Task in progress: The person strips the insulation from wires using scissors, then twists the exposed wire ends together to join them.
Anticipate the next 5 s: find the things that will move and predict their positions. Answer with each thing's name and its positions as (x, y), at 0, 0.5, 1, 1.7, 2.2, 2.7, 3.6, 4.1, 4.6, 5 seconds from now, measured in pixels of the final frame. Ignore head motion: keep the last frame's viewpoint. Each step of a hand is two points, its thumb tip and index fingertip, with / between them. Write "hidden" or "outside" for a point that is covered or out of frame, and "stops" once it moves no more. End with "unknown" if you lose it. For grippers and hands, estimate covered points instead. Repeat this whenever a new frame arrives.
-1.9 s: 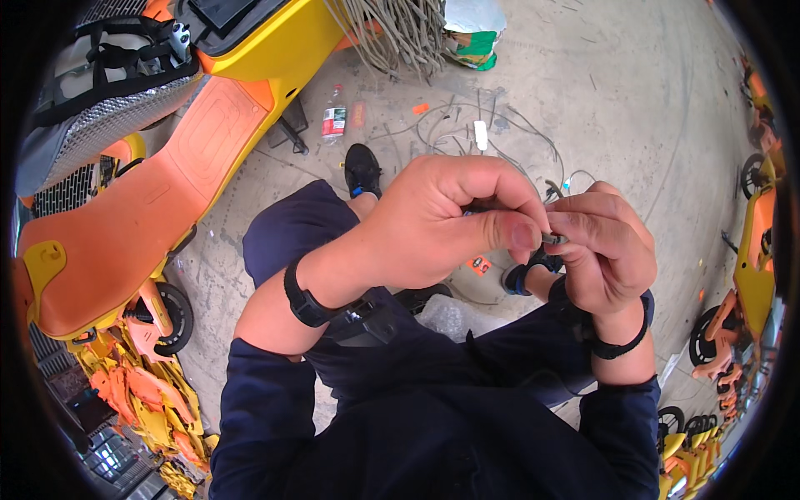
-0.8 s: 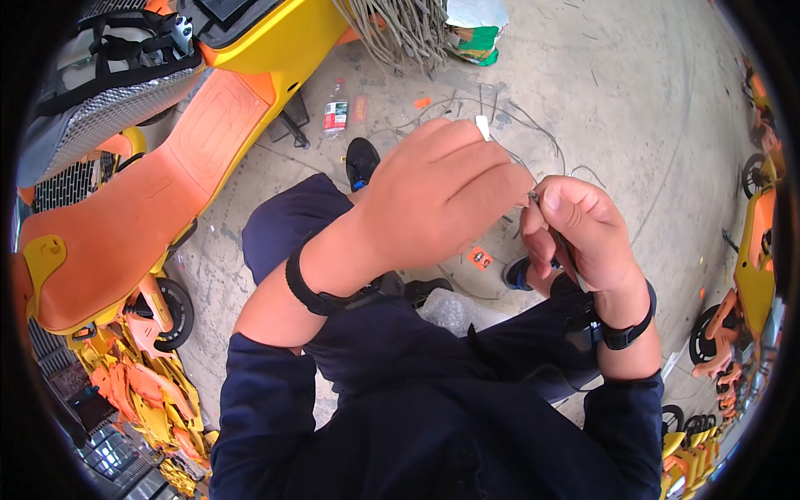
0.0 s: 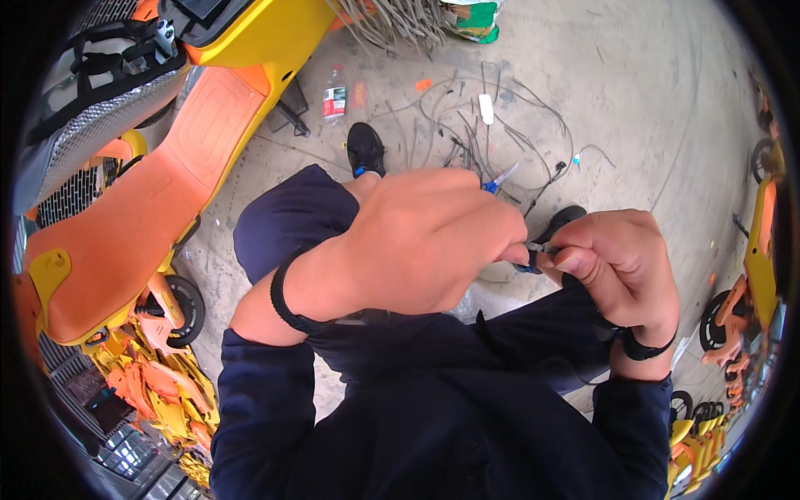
grey cable with red inner wire: (536, 249) (527, 271) (525, 276) (479, 254) (390, 104) (463, 128) (495, 116) (480, 111) (484, 116) (483, 120)
left hand: (485, 246)/(501, 235) (487, 274)/(492, 258) (488, 277)/(495, 266) (437, 245)/(445, 239) (360, 109)/(371, 115) (440, 133)/(441, 142) (440, 152)/(444, 163) (429, 148)/(434, 159) (431, 153)/(434, 162) (433, 155)/(433, 163)
right hand: (556, 260)/(558, 251) (553, 288)/(556, 273) (554, 295)/(561, 280) (595, 282)/(599, 279) (606, 115)/(591, 117) (482, 141)/(462, 114) (676, 62)/(635, 55) (693, 71)/(637, 35) (669, 62)/(634, 50) (657, 65)/(617, 51)

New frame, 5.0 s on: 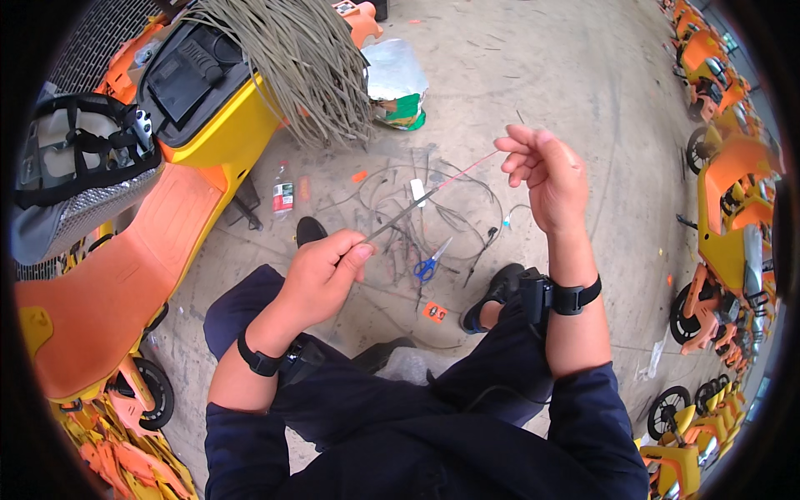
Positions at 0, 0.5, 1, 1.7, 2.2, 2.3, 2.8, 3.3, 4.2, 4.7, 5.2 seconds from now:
grey cable with red inner wire: (402, 215) (399, 211) (425, 214) (420, 255) (444, 232) (452, 225) (480, 196) (483, 193) (461, 197) (341, 195) (324, 194)
left hand: (366, 249)/(367, 255) (367, 244)/(371, 253) (348, 208)/(368, 197) (385, 253)/(385, 238) (332, 217)/(330, 216) (311, 201)/(313, 200) (263, 181)/(304, 165) (299, 175)/(330, 184) (428, 248)/(447, 240) (345, 229)/(355, 215) (329, 241)/(334, 229)
right hand: (544, 132)/(510, 130) (468, 183)/(459, 198) (442, 223)/(448, 256) (443, 265)/(448, 276) (475, 240)/(481, 257) (484, 234)/(490, 253) (497, 205)/(502, 229) (501, 204)/(503, 228) (467, 212)/(438, 219) (450, 224)/(456, 236) (423, 273)/(439, 272)

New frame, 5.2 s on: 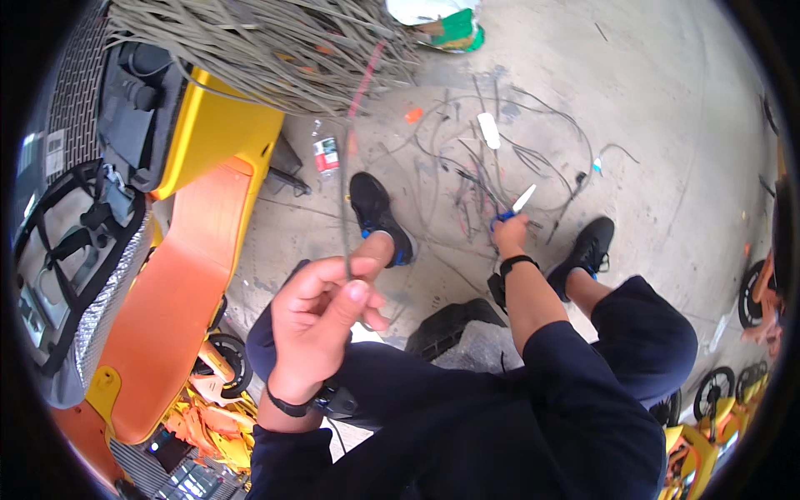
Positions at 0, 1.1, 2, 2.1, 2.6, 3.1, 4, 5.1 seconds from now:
grey cable with red inner wire: (345, 212) (442, 152) (567, 254) (572, 256) (562, 234) (569, 290) (553, 287) (564, 287)
blue-handled scissors: (514, 209) hidden outside outside outside outside outside (464, 496)
left hand: (361, 287)/(367, 264) (394, 286)/(429, 246) (487, 286)/(484, 265) (482, 284)/(484, 264) (479, 284)/(472, 262) (483, 297)/(495, 294) (475, 319)/(480, 317) (487, 330)/(491, 318)
right hand: (499, 220)/(518, 219) (602, 315)/(603, 222) (506, 388)/(519, 297) (508, 389)/(518, 297) (492, 383)/(517, 294) (513, 406)/(499, 318) (500, 386)/(519, 341) (505, 407)/(524, 351)

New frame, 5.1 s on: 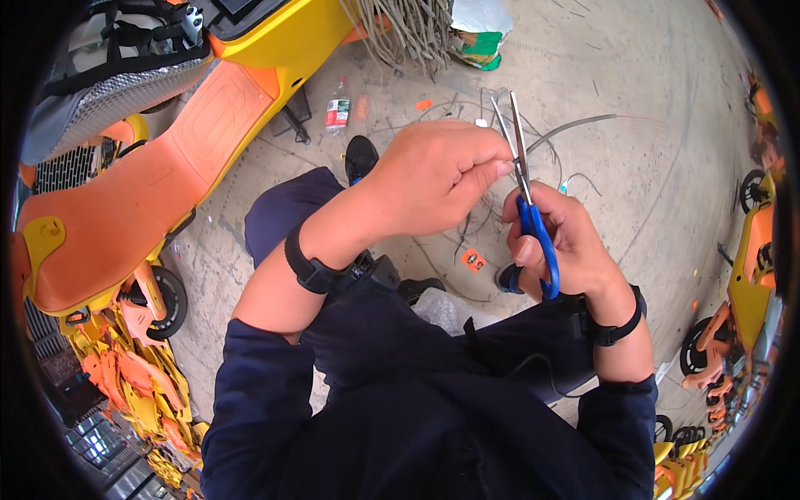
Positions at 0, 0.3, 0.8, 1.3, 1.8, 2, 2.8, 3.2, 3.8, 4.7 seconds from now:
grey cable with red inner wire: (550, 134) (539, 130) (547, 129) (551, 148) (543, 129) (535, 123) (550, 135) (546, 116) (534, 112) (451, 125)
blue-handled scissors: (526, 200) (523, 198) (525, 187) (527, 197) (526, 199) (524, 193) (527, 206) (532, 197) (543, 192) (480, 217)
left hand: (498, 168)/(500, 164) (491, 162)/(491, 160) (501, 154)/(502, 145) (511, 175)/(507, 179) (507, 165)/(499, 169) (506, 160)/(500, 166) (510, 172)/(503, 189) (508, 161)/(504, 173) (468, 162)/(464, 153) (388, 166)/(386, 156)
right hand: (508, 249)/(514, 225) (502, 250)/(512, 228) (508, 231)/(508, 207) (514, 237)/(505, 209) (504, 246)/(510, 229) (500, 241)/(504, 221) (504, 260)/(512, 228) (507, 255)/(501, 201) (526, 191)/(543, 196) (468, 216)/(480, 225)

